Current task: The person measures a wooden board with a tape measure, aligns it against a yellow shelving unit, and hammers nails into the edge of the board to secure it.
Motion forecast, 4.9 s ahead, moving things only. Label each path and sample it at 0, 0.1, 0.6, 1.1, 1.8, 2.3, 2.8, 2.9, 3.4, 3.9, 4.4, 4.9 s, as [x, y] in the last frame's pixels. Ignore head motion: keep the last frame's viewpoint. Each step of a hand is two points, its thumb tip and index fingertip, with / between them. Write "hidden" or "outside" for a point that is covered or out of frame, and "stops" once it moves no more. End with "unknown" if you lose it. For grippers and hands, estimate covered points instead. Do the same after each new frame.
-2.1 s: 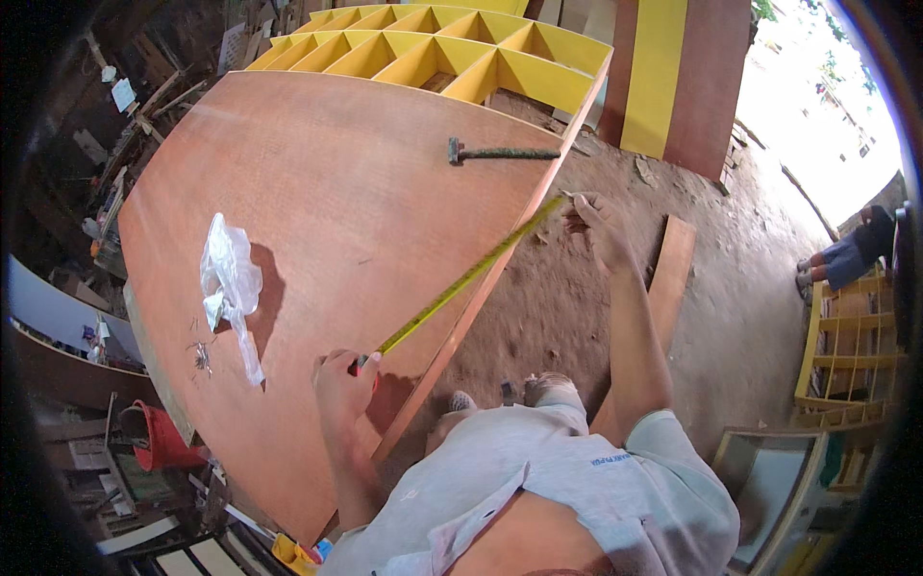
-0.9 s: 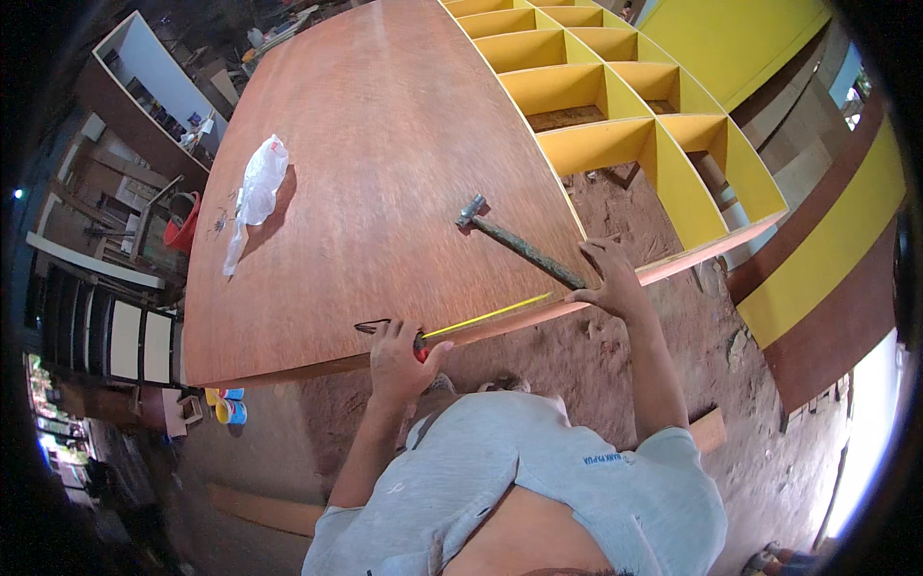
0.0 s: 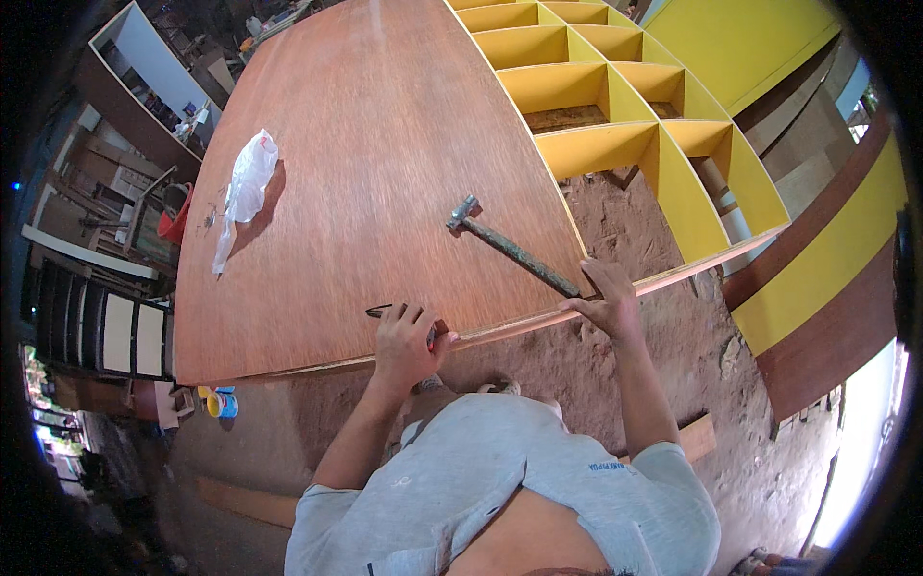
red and black tape measure: [431, 337] [429, 341] [444, 332] [430, 369] [529, 353] [572, 293] [456, 390] [450, 391] [648, 298] [666, 341] [674, 328] [736, 251]
hammer with worn dark green handle: [511, 251] [511, 251] [511, 251] [511, 251] [521, 206] [511, 215] [523, 212] [520, 209] [496, 221] [495, 242] [513, 254] [513, 254]
large reddish-brown plywood board: [369, 194] [367, 199] [369, 205] [363, 213] [370, 203] [364, 187] [362, 180] [359, 177] [370, 158] [384, 154] [394, 145] [394, 145]
left hand: [452, 336]/[435, 323] [450, 339]/[435, 327] [459, 331]/[441, 323] [448, 364]/[431, 357] [545, 336]/[548, 321] [588, 255]/[592, 266] [474, 364]/[474, 377] [467, 358]/[467, 377] [665, 274]/[654, 279] [685, 330]/[671, 331] [699, 302]/[686, 314] [744, 237]/[737, 249]
right hand: [566, 308]/[587, 263] [565, 311]/[584, 264] [574, 295]/[592, 254] [586, 282]/[605, 254] [603, 220]/[606, 210] [576, 238]/[580, 229] [590, 226]/[595, 215] [591, 225]/[596, 214] [564, 247]/[573, 233] [557, 263]/[562, 244] [691, 237]/[694, 228] [759, 235]/[764, 237]

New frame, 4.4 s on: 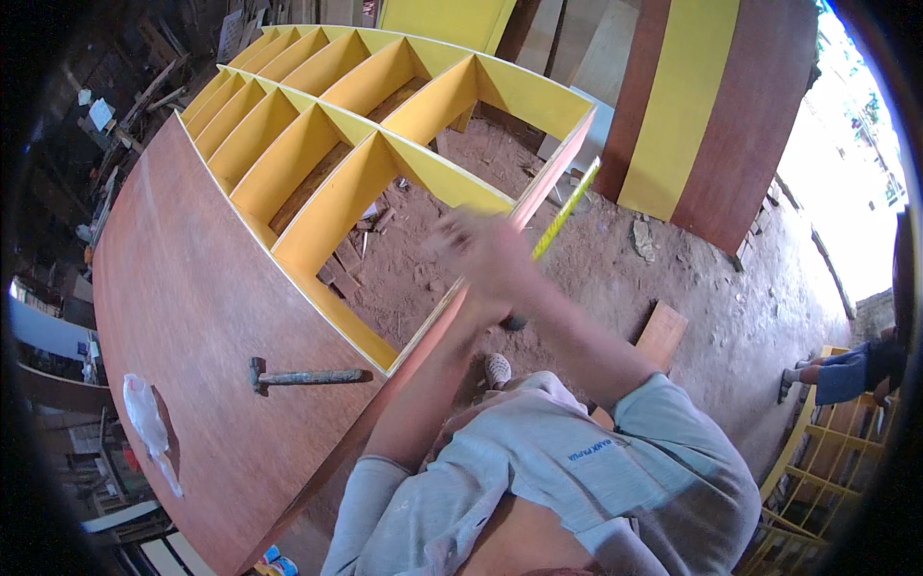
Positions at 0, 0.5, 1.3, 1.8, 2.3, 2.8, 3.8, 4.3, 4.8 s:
red and black tape measure: [513, 320] [545, 183] [485, 377] [403, 515] [341, 528] [263, 566] [255, 564] [257, 568] [263, 570]
hammer with worn dark green handle: [309, 377] [309, 377] [309, 377] [309, 377] [296, 360] [258, 343] [293, 288] [295, 297] [285, 322]
large reddish-brown plywood board: [195, 338] [195, 338] [195, 338] [224, 390] [229, 395] [217, 395] [234, 383] [235, 385] [228, 392]
left hand: [524, 277]/[521, 294] [546, 162]/[546, 180] [484, 332]/[482, 350] [392, 496]/[397, 499] [330, 514]/[334, 519] [261, 555]/[263, 563] [253, 556]/[251, 564] [255, 556]/[251, 563] [254, 558]/[256, 569]
right hand: [441, 248]/[446, 229] [565, 144]/[575, 140] [400, 290]/[409, 266] [345, 359]/[369, 329] [329, 325]/[354, 298] [288, 287]/[317, 246] [347, 225]/[370, 205] [350, 232]/[372, 209] [335, 263]/[361, 239]

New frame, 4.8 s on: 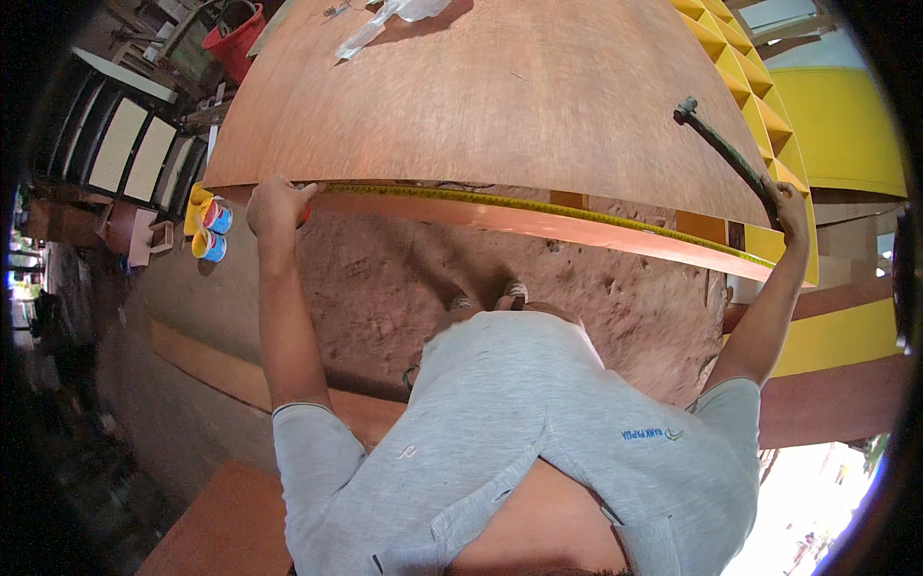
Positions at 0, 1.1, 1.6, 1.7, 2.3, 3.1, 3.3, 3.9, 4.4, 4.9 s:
red and black tape measure: [300, 210] [286, 219] [296, 292] [314, 287] [482, 303] [676, 328] [629, 327] [416, 324] [304, 231] [295, 95]
hammer with worn dark green handle: [728, 153] [716, 155] [697, 170] [697, 170] [697, 170] [697, 170] [697, 170] [697, 170] [687, 156] [623, 127]
large reddish-brown plywood board: [490, 79] [517, 87] [489, 74] stops
left hand: [320, 188]/[292, 200] [306, 197]/[276, 201] [322, 292]/[313, 285] [338, 291]/[328, 282] [493, 300]/[475, 300] [609, 322]/[594, 328] [602, 311]/[588, 317] [436, 297]/[430, 287] [323, 198]/[318, 201] [310, 104]/[303, 95]
right hand: [765, 180]/[769, 189] [749, 183]/[755, 195] [744, 191]/[759, 208] [756, 224]/[771, 239] [773, 294]/[769, 293] [765, 263]/[758, 251] [712, 259]/[713, 241] [737, 178]/[738, 167] [689, 163]/[704, 179] [610, 138]/[627, 151]

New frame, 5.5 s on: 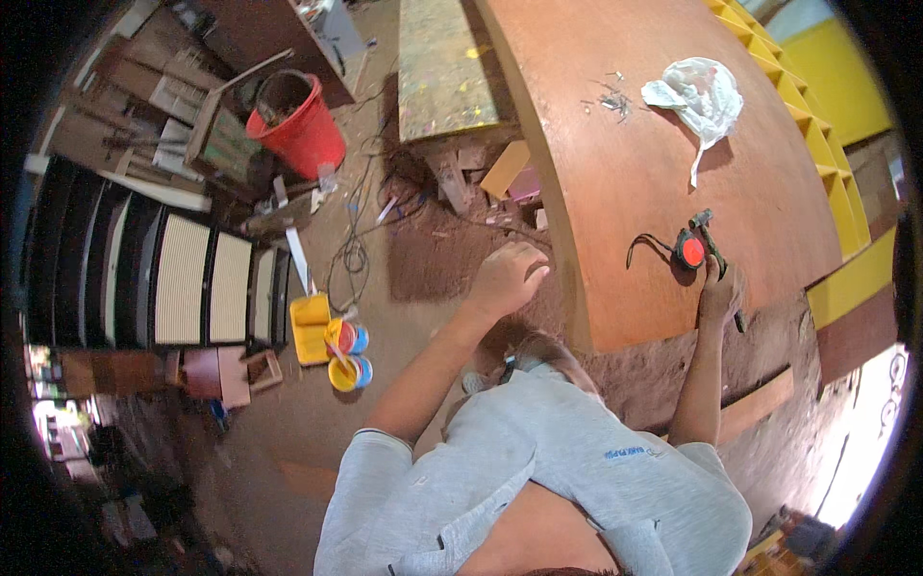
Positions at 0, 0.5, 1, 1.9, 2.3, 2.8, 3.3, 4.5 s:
hammer with worn dark green handle: [717, 259] [720, 259] [693, 202] stops
large reddish-brown plywood board: [663, 151] [663, 151] [631, 87] [625, 98] [626, 86] [624, 83] [629, 62] [621, 85]
left hand: [547, 271]/[544, 261] [493, 141]/[493, 138] [497, 22]/[484, 28] [524, 18]/[491, 9] [517, 19]/[485, 8] outside outside [502, 28]/[518, 19]
right hand: [714, 259]/[721, 264] [722, 276]/[729, 282] [701, 289]/[714, 305] [644, 295]/[661, 324] [633, 298]/[652, 323] [639, 295]/[656, 319] [589, 167]/[612, 180] [565, 126]/[590, 138]

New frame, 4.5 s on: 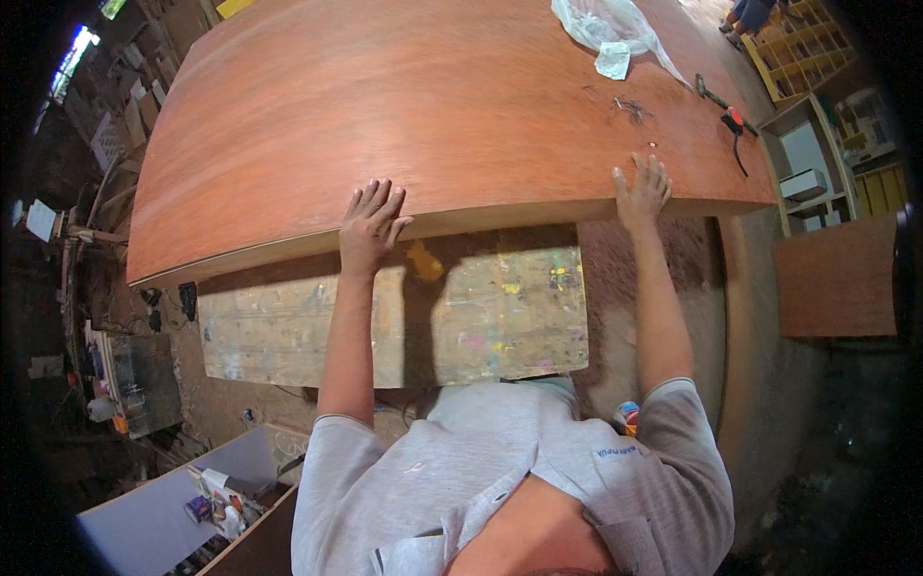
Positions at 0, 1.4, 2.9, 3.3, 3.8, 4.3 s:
hammer with worn dark green handle: [720, 102] [720, 102] [601, 284] [581, 296] [566, 246] [538, 216]
large reddish-brown plywood board: [418, 101] [415, 124] stops
single small nail: hidden hidden [495, 177] [503, 188] stops
left hand: [408, 217]/[401, 188] [518, 200]/[513, 188] [484, 177]/[491, 167] [496, 188]/[500, 184] [500, 191]/[502, 188] [498, 198]/[505, 176]
right hand: [614, 173]/[637, 153] [673, 95]/[671, 94] [590, 291]/[589, 278] [562, 315]/[558, 310] [558, 275]/[566, 260] [544, 245]/[557, 221]

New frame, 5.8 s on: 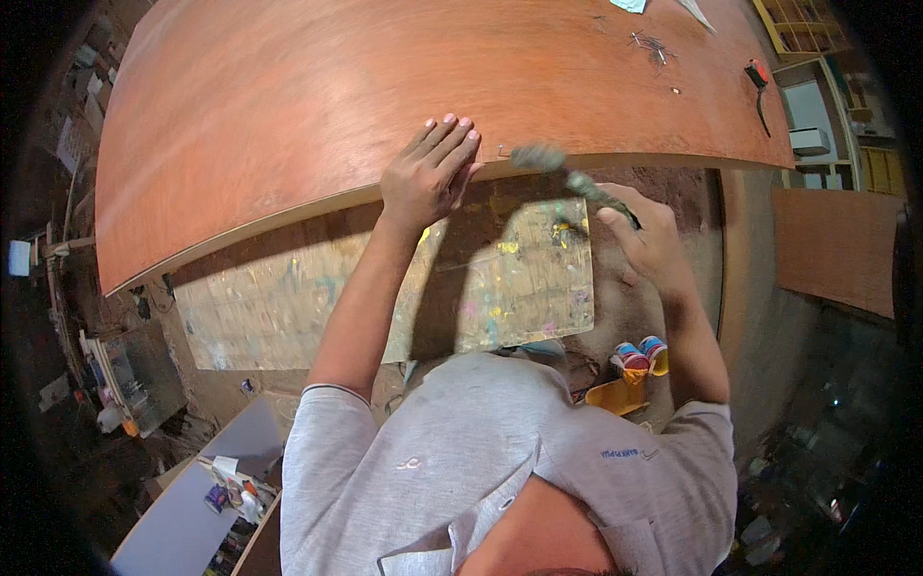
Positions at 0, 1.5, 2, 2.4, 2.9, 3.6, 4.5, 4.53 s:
hammer with worn dark green handle: [584, 186] [582, 146] [548, 172] [560, 163] [658, 169] [724, 180] [609, 208] [596, 213]
bunch of small nails: [653, 49] [653, 49] [653, 49] [653, 49] [653, 49] [626, 44] [360, 78] [363, 81]
left hand: [473, 158]/[473, 131] [476, 157]/[476, 131] [475, 157]/[473, 132] [473, 157]/[471, 132] [485, 165]/[474, 132] [684, 80]/[680, 45] [356, 79]/[355, 75] [357, 79]/[356, 74]
right hand: [598, 213]/[597, 186] [606, 187]/[617, 175] [566, 205]/[583, 191] [564, 201]/[582, 187] [662, 194]/[669, 182] [723, 199]/[724, 195] [601, 238]/[612, 227] [590, 243]/[602, 231]

